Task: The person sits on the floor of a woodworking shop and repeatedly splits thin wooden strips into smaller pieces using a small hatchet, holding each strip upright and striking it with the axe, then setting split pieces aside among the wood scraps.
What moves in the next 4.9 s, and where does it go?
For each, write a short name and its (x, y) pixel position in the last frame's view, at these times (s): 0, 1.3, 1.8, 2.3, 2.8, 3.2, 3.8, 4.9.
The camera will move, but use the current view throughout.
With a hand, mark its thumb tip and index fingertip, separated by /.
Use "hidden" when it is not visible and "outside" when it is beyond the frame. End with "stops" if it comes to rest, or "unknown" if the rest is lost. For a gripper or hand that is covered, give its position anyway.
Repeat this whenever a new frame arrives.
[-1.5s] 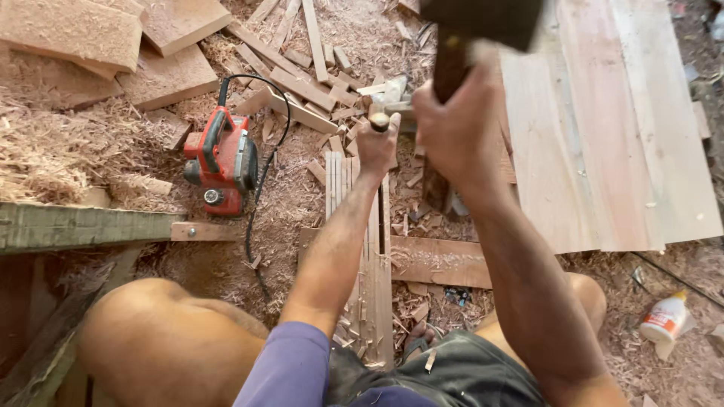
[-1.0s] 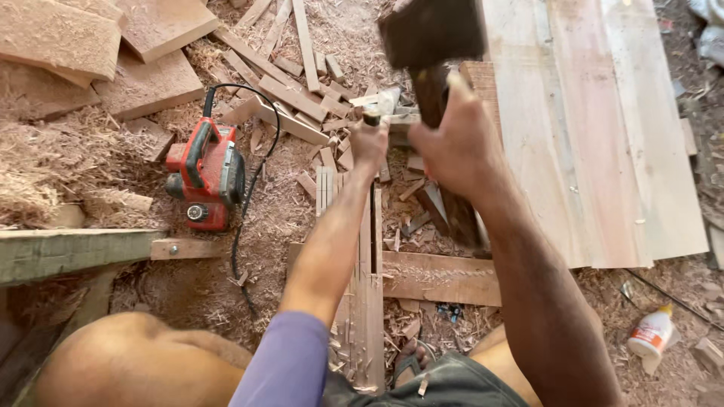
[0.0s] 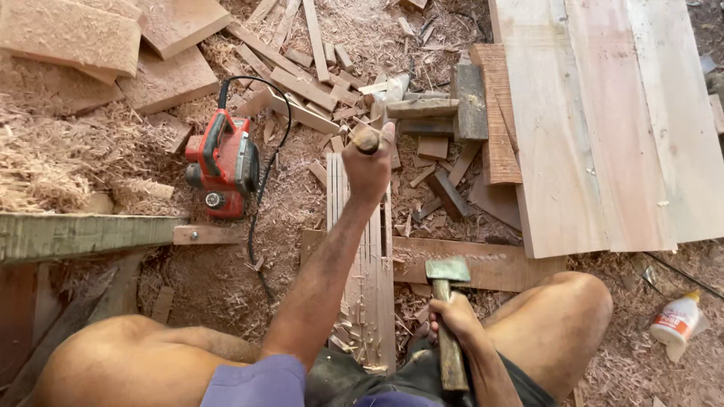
small hatchet with wooden handle: (443, 301) (510, 201) (411, 182) (409, 161) (412, 94) (423, 87) (406, 43) (392, 101)
chisel with round wooden handle: (366, 144) (382, 157) (381, 170) (386, 155) (382, 119) (378, 102) (377, 104) (379, 117)
left hand: (388, 130)/(391, 146) (400, 141)/(399, 154) (407, 157)/(408, 159) (411, 145)/(405, 156) (394, 114)/(397, 119) (394, 102)/(394, 101) (391, 108)/(394, 117) (392, 125)/(391, 118)
right hand: (429, 303)/(434, 311) (478, 230)/(491, 220) (414, 200)/(424, 189) (416, 177)/(420, 165) (407, 130)/(413, 123) (415, 127)/(419, 118) (399, 94)/(407, 91) (402, 122)/(401, 112)

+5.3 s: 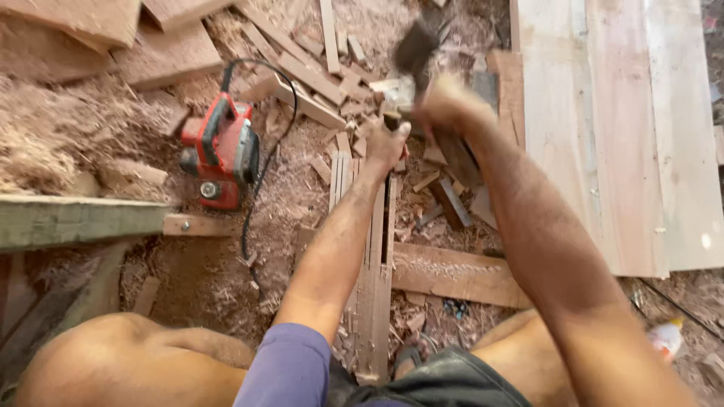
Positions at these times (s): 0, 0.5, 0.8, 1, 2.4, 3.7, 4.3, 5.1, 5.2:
small hatchet with wooden handle: (423, 84) (406, 131) (440, 83) (414, 151) (451, 282) (445, 276) stops
chisel with round wooden handle: (391, 121) (390, 143) (390, 145) (390, 162) (367, 182) (355, 174) (359, 199) (365, 209) (363, 207)
left hand: (405, 131)/(406, 135) (403, 138)/(404, 141) (404, 153)/(404, 161) (406, 162)/(407, 167) (393, 164)/(391, 183) (378, 174)/(380, 183) (386, 192)/(385, 205) (389, 203)/(385, 218) (388, 203)/(385, 215)
right hand: (423, 113)/(427, 105) (415, 164)/(417, 159) (425, 138)/(429, 130) (421, 184)/(423, 182) (430, 275)/(433, 282) (425, 277)/(428, 282) (424, 273)/(427, 275) stops

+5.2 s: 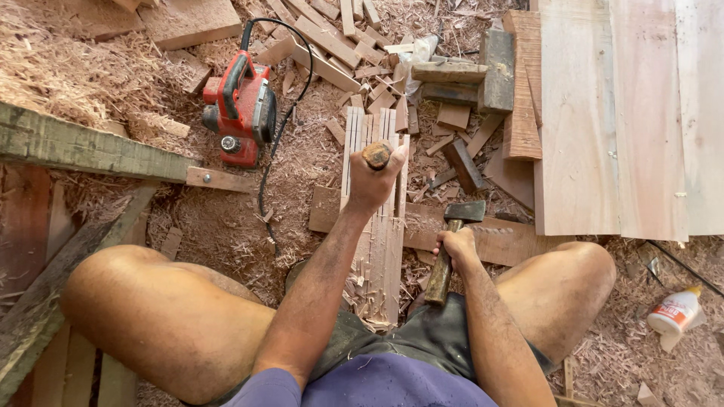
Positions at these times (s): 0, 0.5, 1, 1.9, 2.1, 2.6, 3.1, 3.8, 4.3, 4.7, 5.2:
small hatchet with wooden handle: (452, 234) (450, 233) (566, 194) (429, 216) (428, 251) (412, 287) (412, 287) (668, 67) (712, 80) (450, 98) (428, 108)
chisel with round wooden handle: (377, 157) (387, 159) (399, 170) (397, 175) (363, 178) (361, 135) (373, 138) (403, 104) (411, 97) (392, 103) (405, 110)
left hand: (401, 152)/(398, 166) (410, 153)/(405, 170) (417, 161)/(408, 178) (418, 171)/(416, 180) (375, 171)/(370, 178) (388, 129)/(385, 146) (400, 133)/(397, 149) (420, 104)/(420, 117) (425, 102)/(426, 108) (410, 92)/(404, 88) (417, 113)/(420, 117)
right hand: (437, 233)/(439, 234) (435, 232)/(438, 235) (516, 199)/(530, 181) (430, 222)/(442, 202) (415, 275)/(421, 265) (402, 302)/(408, 301) (405, 302)/(410, 298) (615, 11)/outside (644, 11)/outside (458, 135)/(463, 118) (435, 117)/(440, 98)

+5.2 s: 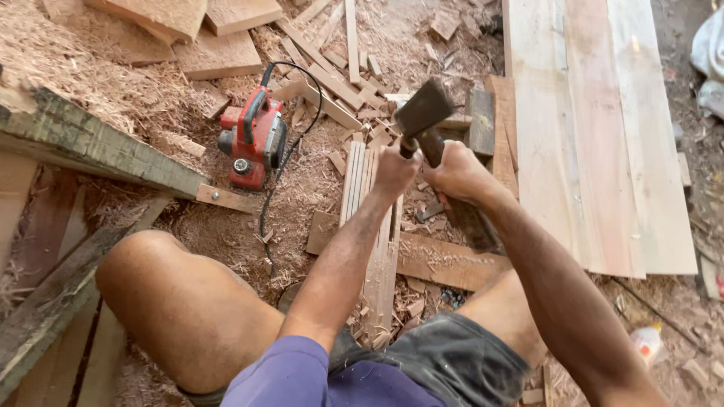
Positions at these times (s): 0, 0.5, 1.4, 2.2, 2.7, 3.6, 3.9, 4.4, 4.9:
small hatchet with wooden handle: (433, 147) (630, 59) (397, 314) (399, 312) (399, 309) (584, 79) (434, 137) (585, 60) (661, 87)
chisel with round wooden handle: (407, 149) (400, 153) (385, 163) (378, 158) (391, 154) (402, 132) (401, 138) stops
left hand: (418, 152)/(420, 156) (413, 152)/(414, 160) (399, 163)/(399, 171) (399, 154)/(395, 169) (408, 150)/(405, 162) (415, 132)/(415, 138) (411, 138)/(412, 142) stops
right hand: (440, 154)/(443, 140) (595, 20)/outside (396, 337)/(390, 321) (389, 331)/(392, 318) (392, 321)/(395, 311) (539, 124)/(550, 97) (443, 131)/(460, 107) (583, 14)/outside (609, 67)/(642, 20)

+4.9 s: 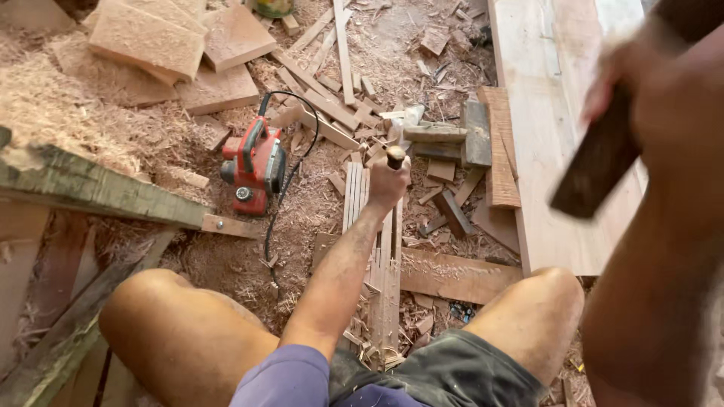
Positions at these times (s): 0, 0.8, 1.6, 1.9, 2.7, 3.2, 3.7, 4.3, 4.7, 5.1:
small hatchet with wooden handle: (639, 96) (465, 286) (441, 223) (411, 296) (415, 321) (415, 318) (416, 317) (415, 316) (503, 272) (419, 270)
chisel with round wooden handle: (395, 158) (395, 175) (382, 151) (383, 154) (367, 166) (369, 181) (375, 202) (367, 208) (386, 236) (383, 246)
left hand: (407, 158)/(409, 163) (406, 164)/(406, 172) (390, 155)/(389, 161) (394, 156)/(388, 160) (382, 176)/(383, 181) (384, 179)/(384, 188) (390, 192)/(388, 206) (387, 201)/(384, 216) (406, 225)/(401, 235) (410, 233)/(408, 235)
right hand: (584, 80)/(612, 33) (456, 299)/(464, 297) (432, 246)/(435, 239) (402, 291)/(404, 287) (410, 344)/(411, 339) (401, 333)/(405, 324) (399, 328)/(402, 317) (402, 329)/(406, 317) (473, 284)/(482, 275) (419, 281)/(428, 271)

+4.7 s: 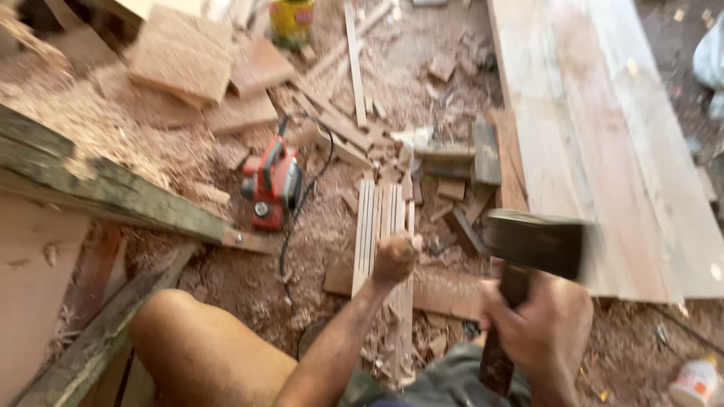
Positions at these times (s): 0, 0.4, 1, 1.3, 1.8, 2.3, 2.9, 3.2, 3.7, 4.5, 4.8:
small hatchet with wooden handle: (516, 283) (432, 282) (436, 294) (614, 373) (455, 321) (442, 332) (431, 332) (432, 332) (433, 331) (490, 230) (485, 208)
chisel with round wooden handle: (399, 251) (397, 260) (403, 256) (405, 255) (395, 260) (388, 305) (390, 196) (394, 196) (398, 206) (410, 209) (410, 205)
left hand: (418, 240)/(414, 250) (422, 247)/(421, 250) (424, 247)/(415, 250) (423, 247)/(415, 254) (421, 257)/(411, 262) (413, 305)/(405, 304) (413, 188)/(408, 207) (415, 190)/(406, 208) (421, 198)/(412, 216) (431, 206)/(421, 215) (427, 200)/(425, 211)
right hand: (486, 294)/(495, 286) (433, 293)/(441, 284) (424, 306)/(440, 293) (544, 340)/(542, 323) (442, 341)/(446, 342) (432, 349)/(435, 349) (421, 352)/(425, 341) (422, 352)/(427, 341) (422, 344)/(428, 335) (474, 255)/(485, 233) (453, 229)/(461, 208)

